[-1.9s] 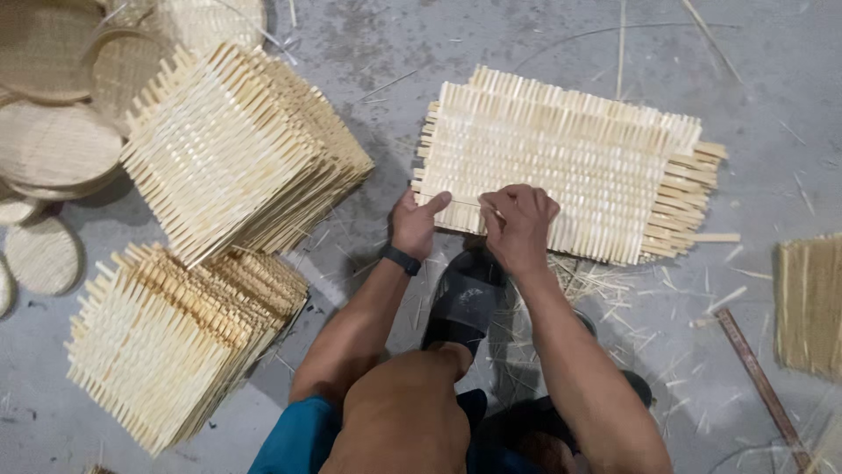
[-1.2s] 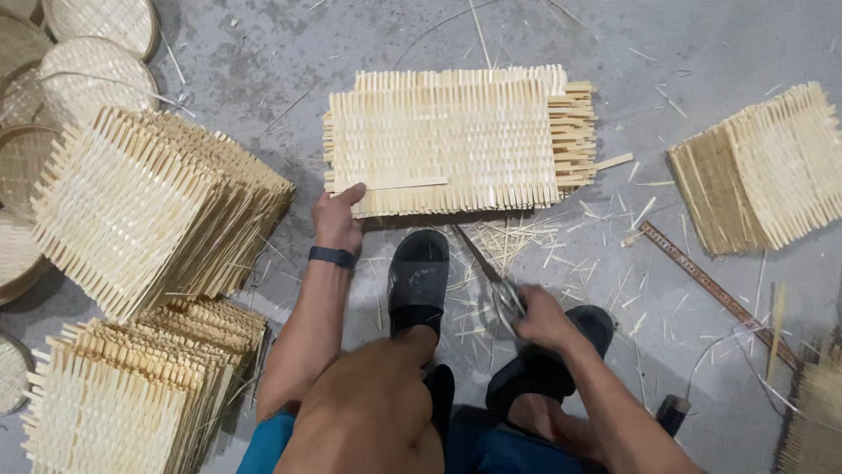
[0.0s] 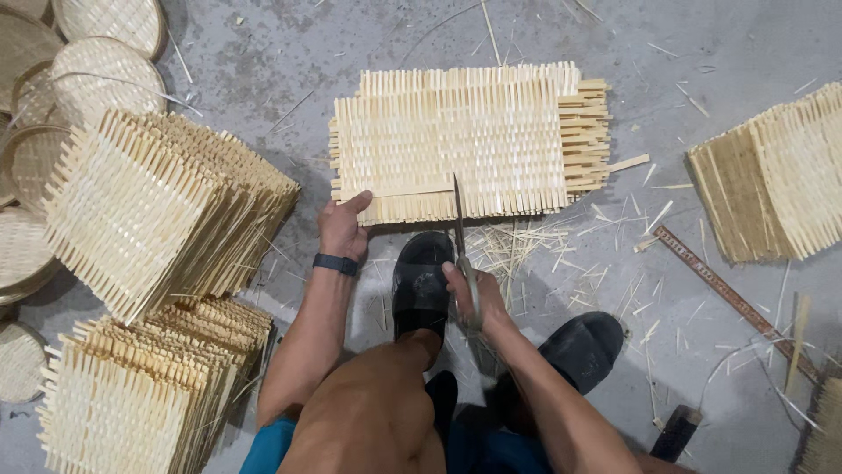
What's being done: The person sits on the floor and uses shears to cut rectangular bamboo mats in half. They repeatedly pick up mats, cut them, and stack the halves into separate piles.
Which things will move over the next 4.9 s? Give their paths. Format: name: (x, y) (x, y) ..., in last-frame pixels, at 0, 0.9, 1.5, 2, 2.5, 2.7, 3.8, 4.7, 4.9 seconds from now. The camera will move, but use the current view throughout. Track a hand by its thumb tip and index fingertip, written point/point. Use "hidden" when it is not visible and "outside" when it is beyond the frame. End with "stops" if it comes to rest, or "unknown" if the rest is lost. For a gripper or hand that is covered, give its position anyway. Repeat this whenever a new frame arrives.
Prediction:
large metal shears: (462, 257) (465, 244) (468, 232) (473, 234) (483, 235) (481, 235) (473, 207) (468, 182) (471, 164)
woven bamboo mat: (450, 153) (456, 152) (463, 155) (473, 162) (489, 157) (490, 149) (465, 152) stops
left hand: (367, 193)/(359, 181) (427, 196)/(427, 189) (429, 202)/(438, 198) (435, 206)/(447, 204) (440, 207)/(459, 207) (439, 205)/(450, 201) (435, 192)/(441, 186) (431, 187)/(437, 181) (431, 188)/(432, 179)
right hand: (448, 266)/(456, 292) (452, 253)/(457, 275) (452, 242)/(457, 245) (462, 250)/(454, 261) (472, 249)/(458, 262) (461, 251)/(461, 261) (459, 223)/(460, 230) (461, 205)/(460, 208) (460, 189)/(457, 200)

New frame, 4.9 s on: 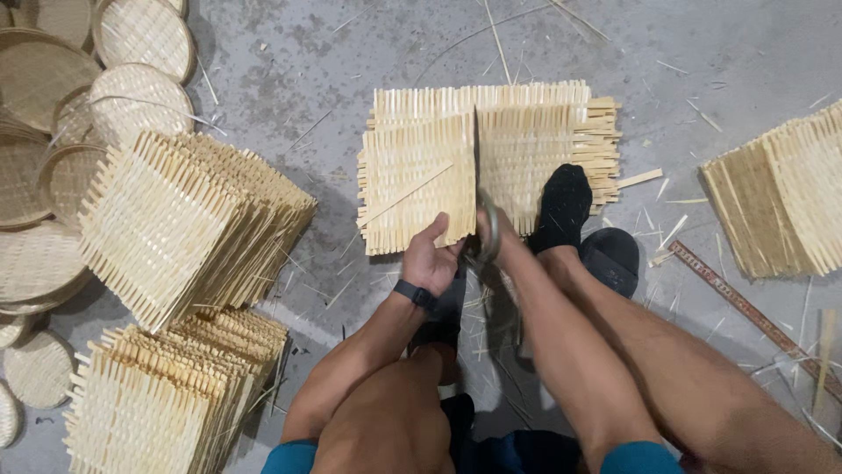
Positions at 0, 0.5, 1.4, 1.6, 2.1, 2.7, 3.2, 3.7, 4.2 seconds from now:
large metal shears: (479, 191) (484, 220) (500, 295) stops
flat bamboo measuring strip: (409, 192) (409, 192) (481, 225) (638, 239) (586, 242) (570, 211) (769, 221) outside hidden
woven bamboo mat: (474, 174) (564, 175) (564, 175) (564, 175) (479, 157) (524, 164) (625, 123) outside outside
square woven bamboo mat half: hidden (412, 182) (466, 233) (469, 219) (559, 162) (521, 167) (606, 117) outside outside
left hand: (440, 214)/(441, 206) (432, 220)/(444, 216) (449, 306)/(447, 260) (429, 277)/(433, 234) (467, 139)/(460, 149) (492, 171)/(476, 171) (547, 170)/(544, 150) (584, 355)/(570, 285) (418, 301)/(408, 257)
right hand: (469, 215)/(466, 226) (478, 249)/(481, 246) (513, 257)/(530, 263) (589, 253)/(597, 241) (565, 213)/(562, 210) (529, 203)/(527, 210) (619, 244)/(616, 218) outside outside

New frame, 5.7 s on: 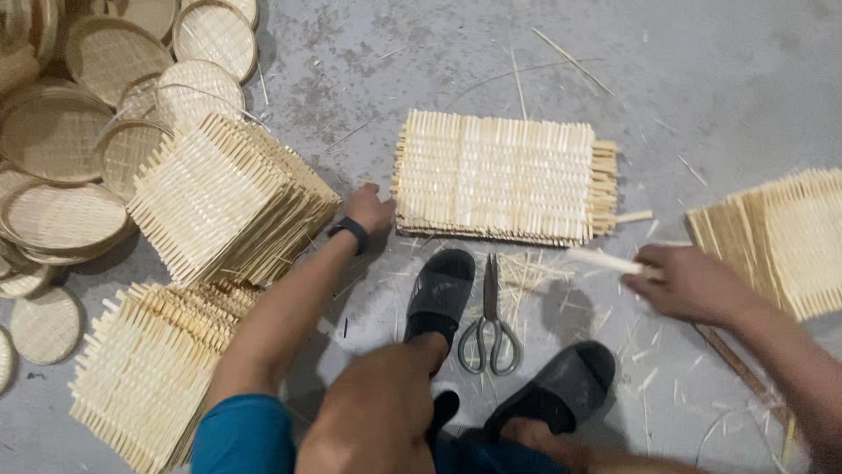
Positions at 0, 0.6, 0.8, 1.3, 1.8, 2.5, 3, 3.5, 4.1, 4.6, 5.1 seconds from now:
flat bamboo measuring strip: (616, 263) (564, 265) (589, 252) (574, 207) (591, 249) (575, 233) (582, 261) (575, 248) (570, 251) (568, 246) (564, 264)
woven bamboo mat: (497, 176) (514, 170) (521, 164) (490, 163) (523, 181) (499, 184) (558, 179) (514, 171) (511, 179) (504, 177) (567, 169)
left hand: (395, 200)/(378, 187) (442, 205)/(430, 183) (434, 202)/(431, 192) (413, 188)/(414, 185) (423, 220)/(412, 212) (417, 226)/(391, 220) (461, 235)/(462, 220) (419, 201)/(403, 196) (423, 203)/(396, 193) (422, 202)/(407, 194) (459, 219)/(451, 199)
right hand: (631, 281)/(643, 271) (570, 238)/(541, 246) (571, 226)/(570, 231) (555, 179)/(552, 182) (556, 233)/(559, 230) (534, 227)/(543, 230) (587, 241)/(572, 239) (550, 223)/(549, 225) (546, 227)/(545, 229) (541, 223)/(540, 228) (590, 240)/(570, 233)

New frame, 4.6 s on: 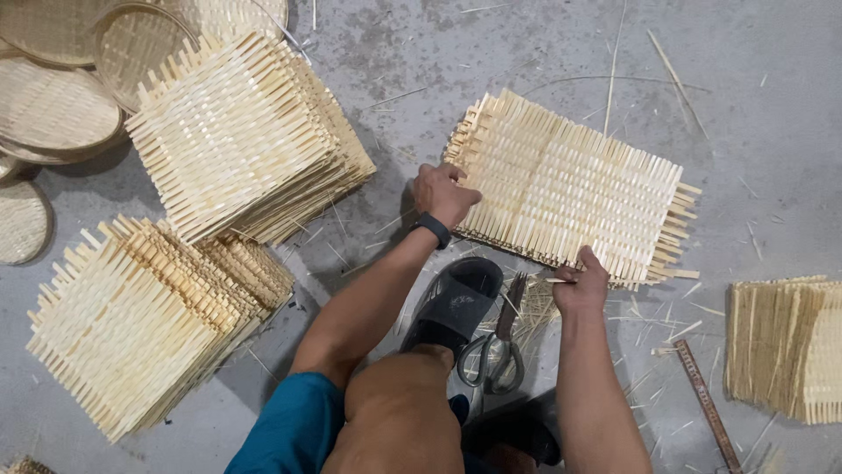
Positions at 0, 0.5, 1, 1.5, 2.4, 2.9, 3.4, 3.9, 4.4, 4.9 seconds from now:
large metal shears: (501, 337) (501, 337) (501, 337) (501, 337) (501, 337) (501, 337) (501, 337) (507, 340) (526, 357) (542, 293)
flat bamboo measuring strip: (608, 280) (613, 313) (576, 291) (569, 281) (587, 311) (505, 203) (486, 205) (509, 199) (500, 187) (496, 195)
woven bamboo mat: (568, 190) (665, 223) (577, 198) (564, 196) (562, 188) (567, 186) (561, 196) (564, 195) (559, 191) (555, 194)
left hand: (474, 196)/(459, 182) (534, 253)/(528, 223) (471, 192)/(455, 171) (471, 192)/(451, 169) (475, 189)/(469, 166) (483, 203)/(480, 178) (476, 199)/(473, 186) (483, 190)/(482, 178) (471, 179)/(472, 172) (469, 184)/(469, 176)
right hand: (587, 248)/(583, 251) (652, 300)/(628, 281) (589, 257)/(583, 255) (579, 249)/(573, 248) (619, 306)/(602, 297) (524, 209)/(525, 204) (514, 216)/(522, 214) (483, 367)/(513, 358) (510, 360)/(490, 367) (530, 296)/(502, 304)

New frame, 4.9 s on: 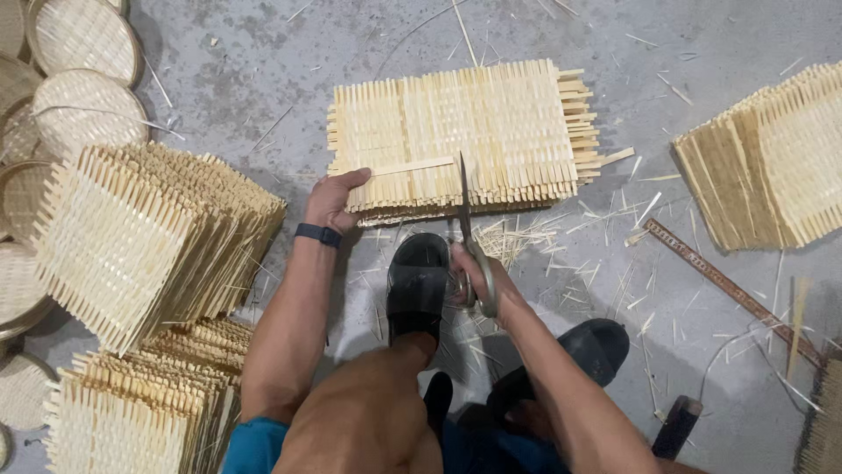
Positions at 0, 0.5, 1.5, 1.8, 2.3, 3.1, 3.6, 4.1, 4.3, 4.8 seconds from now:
large metal shears: (467, 237) (463, 240) (462, 238) (457, 242) (458, 224) (456, 208) (456, 195) (472, 187) (458, 174) (460, 156)
flat bamboo measuring strip: (407, 166) (404, 169) (391, 152) stops
woven bamboo mat: (453, 137) (450, 137) (443, 143) (437, 145) (444, 140) (458, 134) stops
left hand: (365, 170)/(366, 162) (364, 173)/(364, 166) (410, 165)/(413, 162) (406, 170)/(409, 170) (416, 178)/(415, 177) (415, 180)/(415, 180) (413, 178)/(414, 177) (417, 181)/(412, 178) (416, 179)/(414, 172) (419, 178)/(417, 170)
right hand: (457, 245)/(456, 263) (449, 251)/(456, 279) (448, 254)/(455, 271) (444, 250)/(452, 272) (447, 234)/(449, 254) (441, 222)/(443, 234) (441, 212)/(444, 220) (465, 206)/(459, 223) (449, 193)/(444, 209) (452, 175)/(446, 198)

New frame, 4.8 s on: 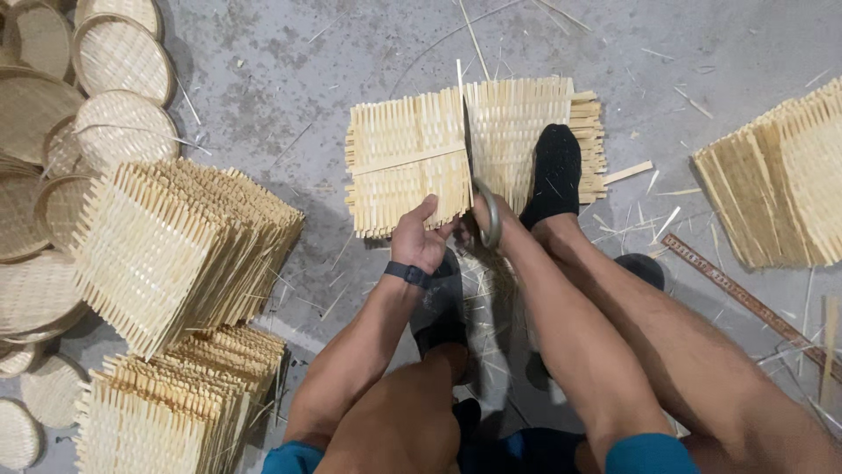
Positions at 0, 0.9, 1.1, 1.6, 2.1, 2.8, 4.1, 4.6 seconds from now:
large metal shears: (472, 178) (464, 183) (449, 240) (442, 230) (435, 219) (435, 219) (450, 224) (436, 222)
flat bamboo measuring strip: (408, 158) (408, 158) (408, 158) (460, 168) (625, 269) hidden outside outside
woven bamboo mat: (463, 155) (527, 155) (527, 155) (527, 155) (527, 155) (533, 152) outside outside
square woven bamboo mat half: hidden (402, 161) (386, 154) (445, 216) (515, 294) (532, 154) outside outside
left hand: (432, 200)/(431, 192) (416, 197)/(419, 190) (406, 203)/(416, 195) (450, 283)/(442, 249) (458, 316)/(474, 278) (486, 165)/(476, 176) (473, 229)/(469, 216) (404, 227)/(387, 214)
right hand: (467, 196)/(461, 219) (459, 209)/(458, 222) (446, 241)/(454, 235) (497, 221)/(511, 191) (574, 314)/(570, 286) (543, 192)/(540, 196) outside outside

